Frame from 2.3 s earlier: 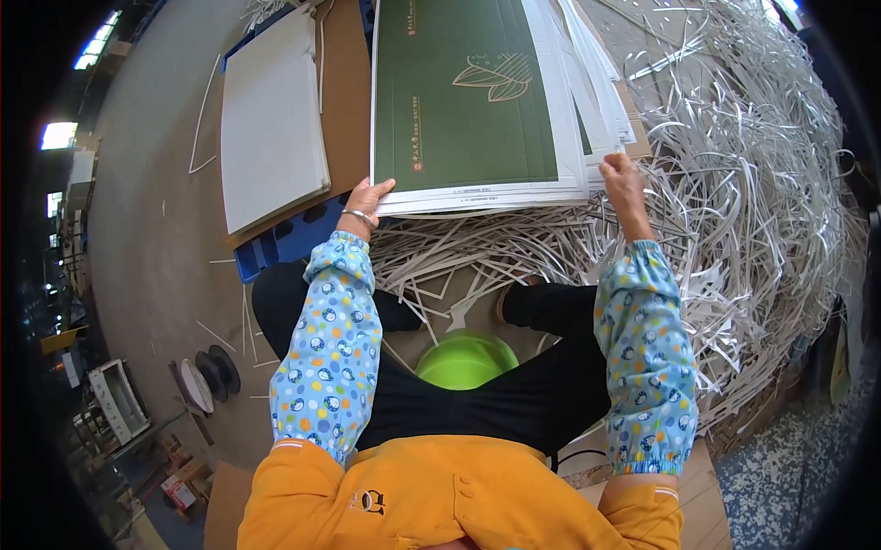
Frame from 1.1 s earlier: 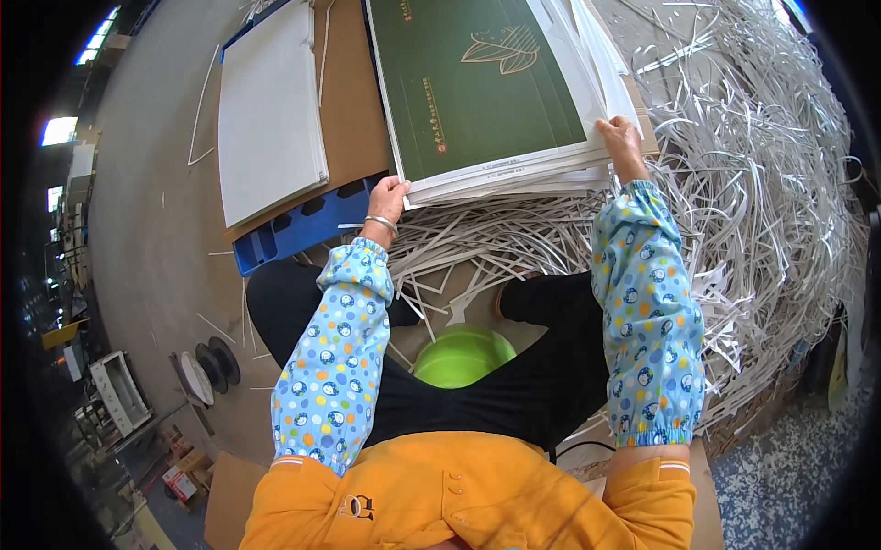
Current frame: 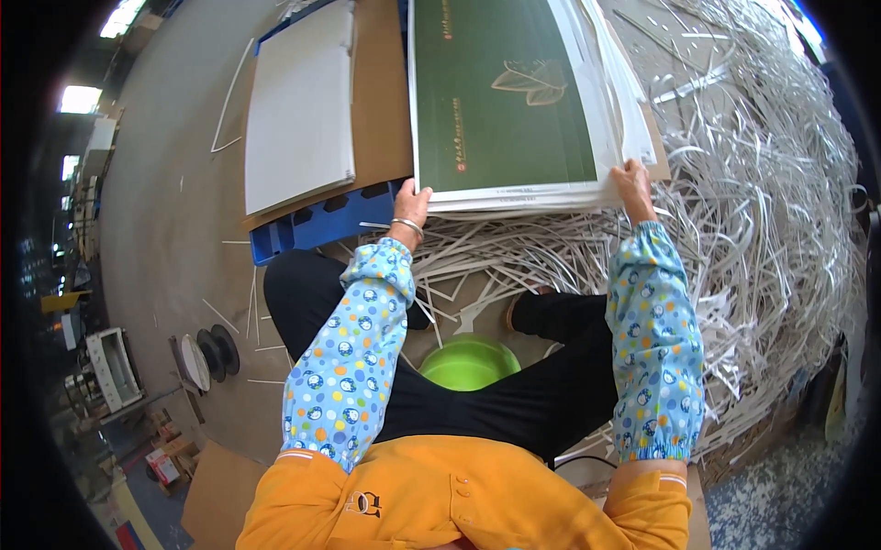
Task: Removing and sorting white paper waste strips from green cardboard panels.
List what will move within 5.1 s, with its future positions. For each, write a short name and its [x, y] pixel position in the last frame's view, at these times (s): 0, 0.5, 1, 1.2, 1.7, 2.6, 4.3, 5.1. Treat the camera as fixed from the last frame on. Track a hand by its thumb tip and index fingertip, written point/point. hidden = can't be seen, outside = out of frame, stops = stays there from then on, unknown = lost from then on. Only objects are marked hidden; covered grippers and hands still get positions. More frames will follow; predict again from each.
stack of green cardboard panels: [501, 85] [495, 72] [465, 64] [461, 62] [465, 73] [461, 56] [347, 269] [425, 245]
left hand: [430, 190]/[426, 183] [441, 190]/[430, 180] [460, 150]/[463, 137] [452, 143]/[453, 133] [472, 178]/[480, 165] [452, 137]/[445, 138] [261, 269]/[248, 250] [326, 242]/[314, 232]
right hand: [612, 169]/[621, 169] [610, 163]/[612, 168] [557, 131]/[552, 128] [589, 131]/[572, 135] [580, 180]/[570, 177] [551, 125]/[518, 126] [497, 248]/[518, 233] [515, 197]/[526, 190]

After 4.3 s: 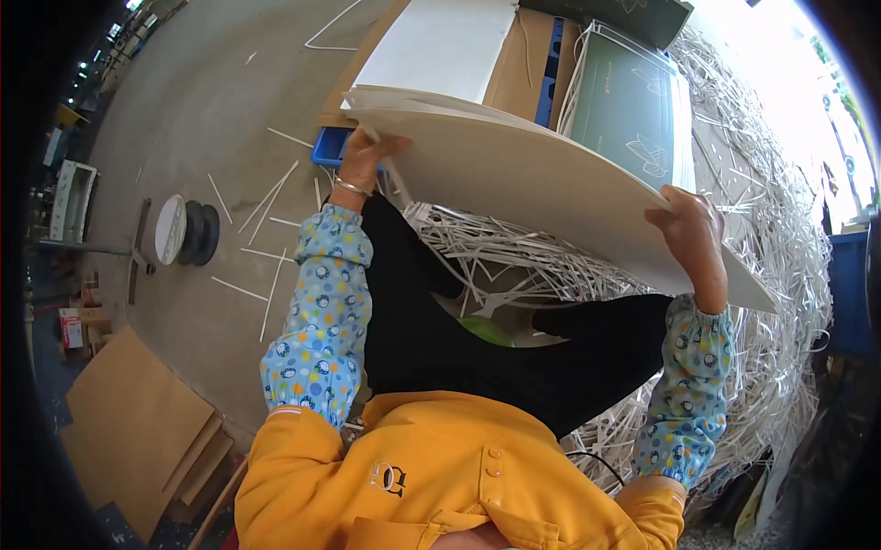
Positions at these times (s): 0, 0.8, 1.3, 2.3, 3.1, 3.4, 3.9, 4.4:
stack of green cardboard panels: [530, 179] [533, 210] [524, 209] [541, 221] [516, 224] [508, 227] stops
left hand: [405, 141]/[398, 119] [438, 165]/[430, 152] [452, 178]/[445, 152] [462, 185]/[466, 180] [480, 205]/[478, 204] [481, 212]/[477, 205] [475, 210]/[476, 208] [473, 206]/[475, 206]
right hand: [653, 215]/[666, 212] [615, 209]/[623, 209] [602, 227]/[613, 222] [586, 227]/[602, 228] [478, 214]/[489, 207] stops

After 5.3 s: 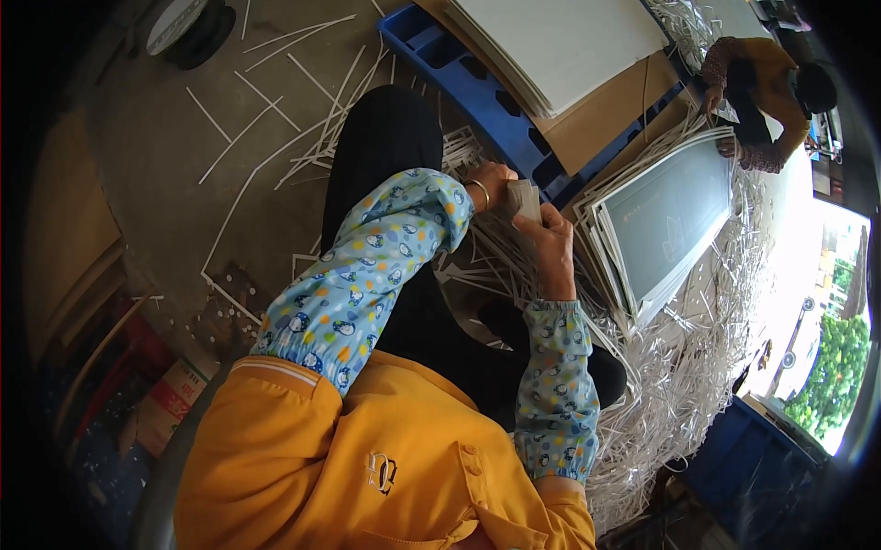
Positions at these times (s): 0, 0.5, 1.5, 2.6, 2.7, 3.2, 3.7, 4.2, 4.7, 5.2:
stack of green cardboard panels: [523, 241] [521, 242] [565, 252] [563, 267] [564, 264] [562, 260] [563, 257] [570, 270] [570, 288] [567, 293]
bunch of white paper strips: [524, 201] [522, 208] [614, 259] hidden hidden hidden hidden hidden hidden hidden
bunch of white paper strips: hidden hidden hidden hidden hidden hidden hidden hidden [613, 384] [584, 391]
left hand: [508, 192]/[505, 188] [510, 193]/[507, 190] [533, 239]/[582, 211] [535, 221]/[532, 221] [534, 221]/[533, 221] [532, 218]/[566, 196] [543, 220]/[562, 216] [550, 234]/[555, 235] [580, 292]/[578, 290] [568, 287]/[565, 287]
right hand: [520, 219]/[533, 230] [516, 232]/[535, 238] [620, 261]/[606, 259] [613, 326]/[628, 313] [590, 297]/[602, 284] [577, 297]/[579, 298] [598, 320]/[596, 322] [647, 450]/[650, 454] [607, 382]/[603, 392] [580, 380]/[571, 376]

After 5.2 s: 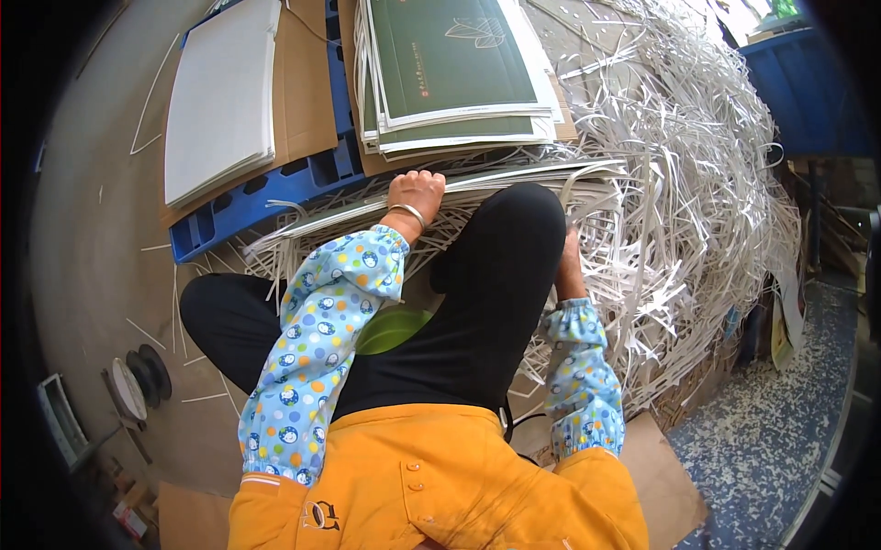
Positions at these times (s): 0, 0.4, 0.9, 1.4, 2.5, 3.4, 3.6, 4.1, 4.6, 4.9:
stack of green cardboard panels: [438, 190] [429, 195] [436, 192] [429, 196] [422, 198] [287, 90] [170, 128] [229, 146] [272, 215] [284, 209]
bunch of white paper strips: [575, 217] [633, 239] hidden hidden hidden hidden hidden hidden hidden hidden
left hand: [431, 187]/[430, 189] [417, 194]/[418, 196] [406, 199]/[409, 199] [400, 203]/[403, 201] [413, 191]/[413, 193] [147, 217]/[148, 204] [97, 238]/[96, 227] [140, 205]/[140, 195] [293, 187]/[300, 179] [302, 192]/[304, 186]
right hand: [555, 216]/[553, 219] [664, 219]/[653, 222] [567, 232]/[567, 227] [656, 250]/[667, 258] [616, 184]/[597, 181] [574, 266]/[574, 262] [565, 359]/[571, 355] [547, 244]/[562, 214] [351, 177]/[355, 169] [363, 176]/[375, 175]

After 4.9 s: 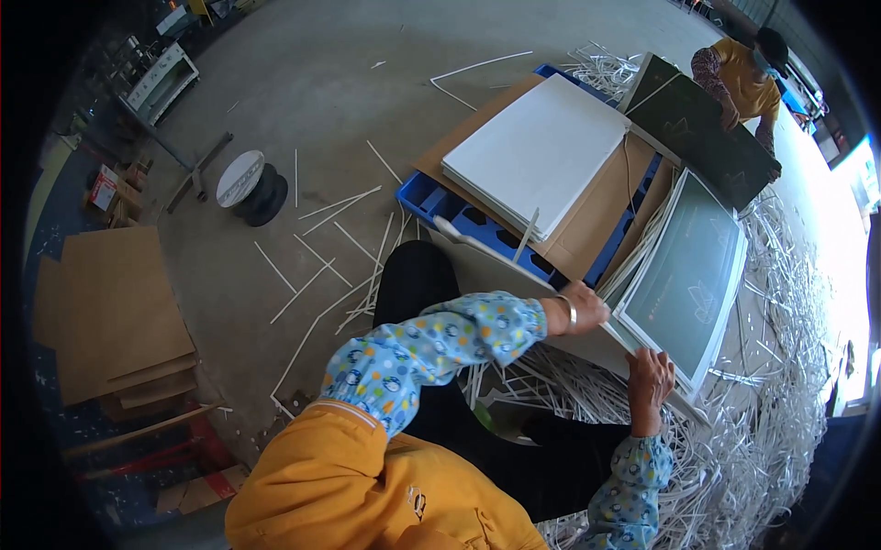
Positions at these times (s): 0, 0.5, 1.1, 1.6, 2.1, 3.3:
stack of green cardboard panels: [571, 313] [569, 326] [576, 339] [562, 314] [656, 297] [692, 197]
left hand: [591, 320]/[595, 318] [553, 286]/[549, 287] [533, 293]/[533, 296] [498, 239]/[498, 234] [493, 241]/[494, 236] [563, 288]/[571, 268]
right hand: [632, 356]/[639, 363] [625, 373]/[635, 379] [618, 364]/[625, 363] [609, 334]/[616, 338] [709, 386]/[713, 379] unknown

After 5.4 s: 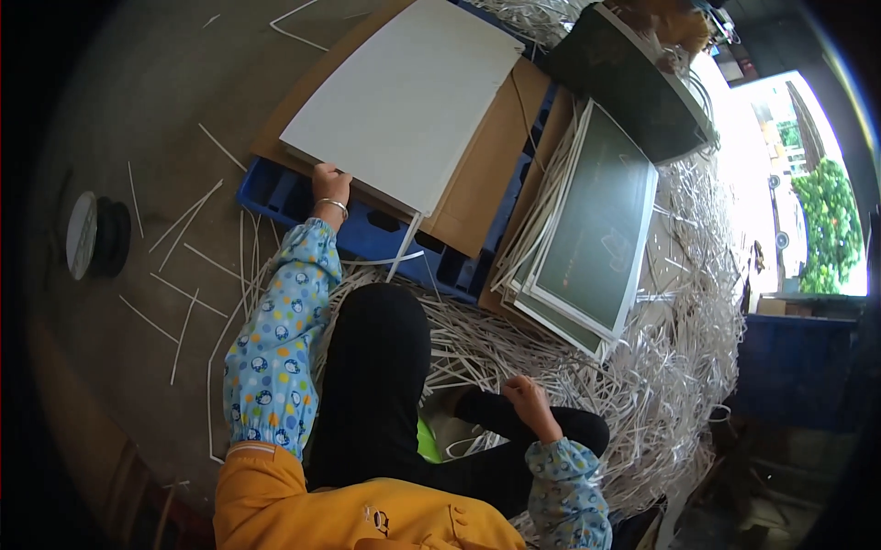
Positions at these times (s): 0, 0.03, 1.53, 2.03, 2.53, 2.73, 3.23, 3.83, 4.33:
stack of green cardboard panels: [406, 99] [406, 99] [469, 148] stops
stack of green cardboard panels: [595, 220] [595, 220] [582, 245] [585, 253] [585, 253] [582, 252] [580, 250] [606, 242] [570, 224]
left hand: [342, 168]/[337, 164] [344, 167]/[338, 163] [503, 287]/[498, 280] [525, 277]/[514, 272] [547, 271]/[537, 263] [538, 275]/[523, 263] [537, 271]/[524, 264] [567, 237]/[562, 231] [532, 206]/[528, 205]
right hand: [508, 389]/[510, 386] [510, 389]/[511, 385] [563, 371]/[569, 365] [565, 367]/[569, 362] [563, 364]/[568, 358] [563, 362]/[568, 356] [562, 360]/[565, 355] [589, 348]/[583, 344] [603, 348]/[594, 350]

